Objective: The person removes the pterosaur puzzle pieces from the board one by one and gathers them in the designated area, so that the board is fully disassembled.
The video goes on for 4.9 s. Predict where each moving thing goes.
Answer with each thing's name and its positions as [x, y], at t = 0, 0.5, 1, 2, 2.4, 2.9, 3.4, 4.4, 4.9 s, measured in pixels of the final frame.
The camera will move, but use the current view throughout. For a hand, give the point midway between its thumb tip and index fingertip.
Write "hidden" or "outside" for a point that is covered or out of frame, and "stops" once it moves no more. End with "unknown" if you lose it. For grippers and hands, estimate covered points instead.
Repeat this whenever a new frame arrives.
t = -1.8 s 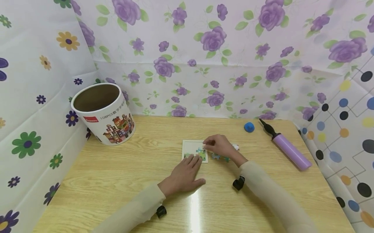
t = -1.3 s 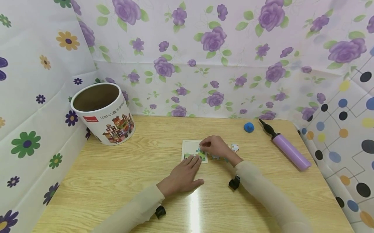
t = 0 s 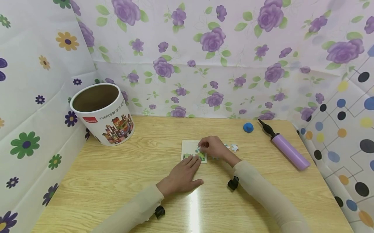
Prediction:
teal and white puzzle piece: [200, 150] [200, 150] [202, 149] [228, 152] [235, 156] [235, 156] [235, 157] hidden hidden
right hand: [197, 147] [196, 147] [200, 144] [225, 148] [232, 150] [233, 153] [232, 153] [210, 144] [196, 145]

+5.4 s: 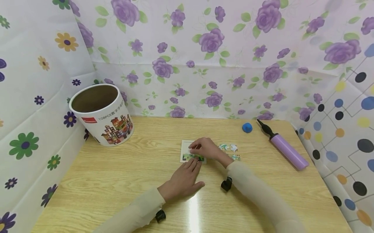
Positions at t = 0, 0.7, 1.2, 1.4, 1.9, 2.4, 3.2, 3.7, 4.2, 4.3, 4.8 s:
green puzzle piece with dark purple patch: [186, 157] [185, 157] [186, 156] [186, 156] [190, 152] [203, 155] [215, 165] stops
right hand: [187, 149] [184, 152] [184, 151] [184, 151] [189, 145] [201, 147] [212, 158] [212, 162] [212, 160] [212, 158] [204, 153]

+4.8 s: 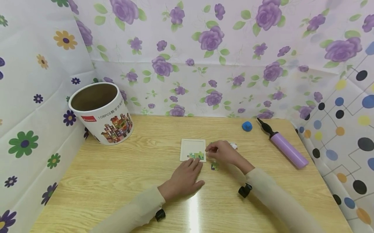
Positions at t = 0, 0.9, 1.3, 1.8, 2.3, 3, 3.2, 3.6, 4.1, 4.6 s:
light green puzzle piece: [193, 155] [192, 157] [192, 157] [192, 157] [198, 153] [219, 157] [223, 161] [226, 167] stops
right hand: [204, 152] [190, 151] [189, 154] [189, 152] [194, 147] [214, 152] [219, 156] [223, 161] stops

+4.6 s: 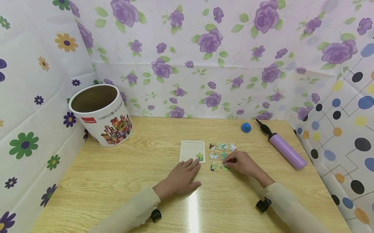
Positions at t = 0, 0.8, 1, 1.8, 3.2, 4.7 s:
green puzzle piece with leaf pattern: [200, 156] [200, 156] [200, 156] [200, 157] [202, 157] [237, 169]
right hand: [221, 163] [213, 157] [208, 154] [196, 153] [200, 152] [234, 162]

